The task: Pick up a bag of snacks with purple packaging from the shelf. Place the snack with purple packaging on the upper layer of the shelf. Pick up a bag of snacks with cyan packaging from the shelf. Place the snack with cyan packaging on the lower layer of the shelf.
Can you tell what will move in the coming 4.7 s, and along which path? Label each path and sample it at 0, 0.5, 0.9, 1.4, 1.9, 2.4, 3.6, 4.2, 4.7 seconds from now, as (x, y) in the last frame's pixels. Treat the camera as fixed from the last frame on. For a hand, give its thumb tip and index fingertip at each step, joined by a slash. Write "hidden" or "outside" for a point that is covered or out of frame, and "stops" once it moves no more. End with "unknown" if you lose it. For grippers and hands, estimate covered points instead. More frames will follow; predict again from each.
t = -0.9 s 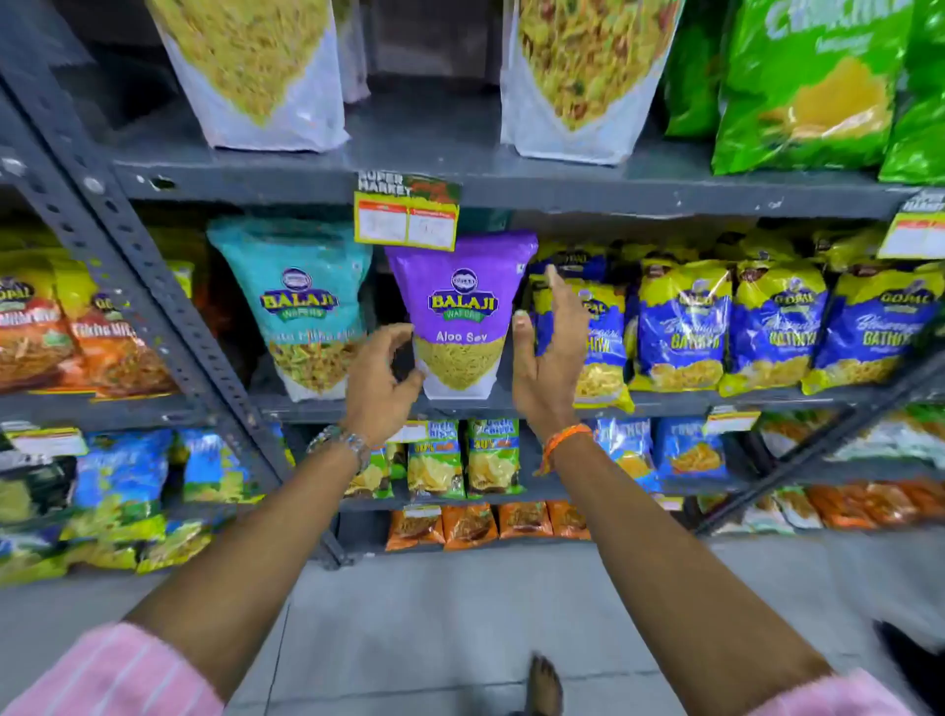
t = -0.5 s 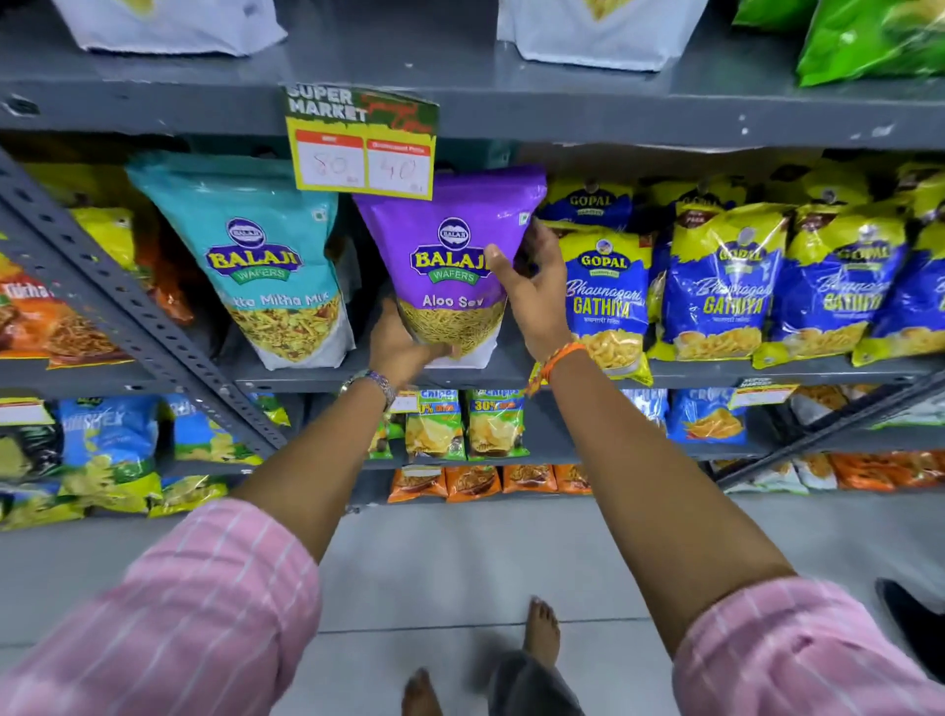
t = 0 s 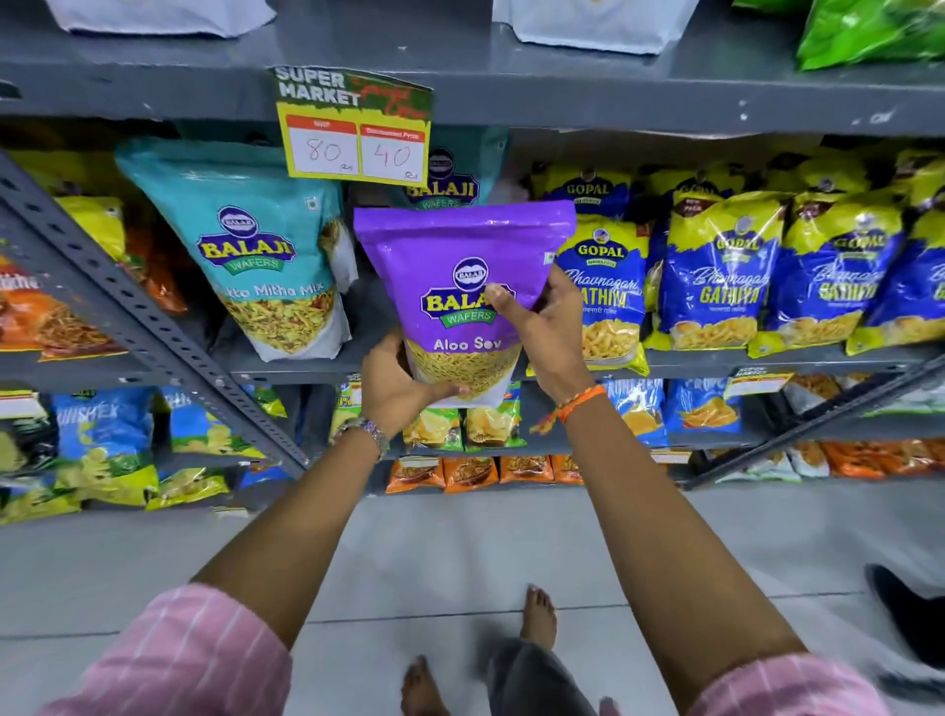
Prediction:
purple Balaji Aloo Sev bag: (462, 306) (455, 297) outside outside outside outside stops
cyan Balaji Khatta Mitha Mix bag: (594, 21) (594, 21) (594, 21) (594, 21) (594, 21) outside outside (474, 333) (449, 279)
left hand: (472, 386)/(431, 333) (453, 442)/(406, 363) (385, 105)/outside outside outside outside (784, 135)/outside (491, 449)/(420, 364) (470, 362)/(403, 305)
right hand: (491, 294)/(508, 272) (492, 286)/(518, 248) outside outside outside outside unknown

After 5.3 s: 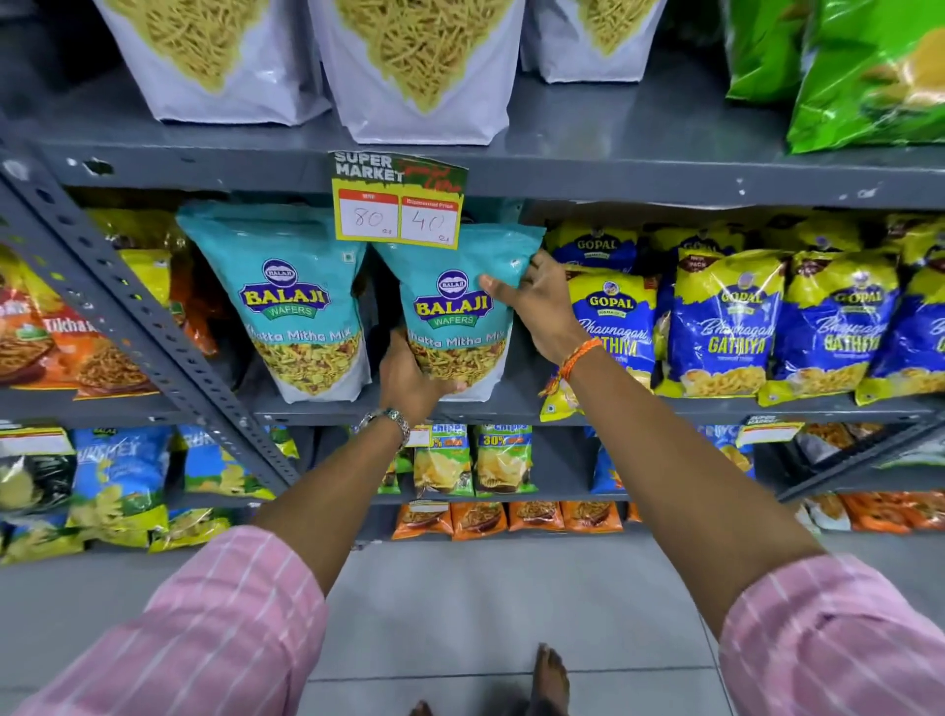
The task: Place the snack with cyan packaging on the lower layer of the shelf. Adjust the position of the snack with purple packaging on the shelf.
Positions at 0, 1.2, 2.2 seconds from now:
purple Balaji Aloo Sev bag: (419, 52) outside outside
left hand: (470, 385)/(412, 333) (449, 66)/outside (662, 58)/outside
right hand: (484, 287)/(501, 261) outside outside

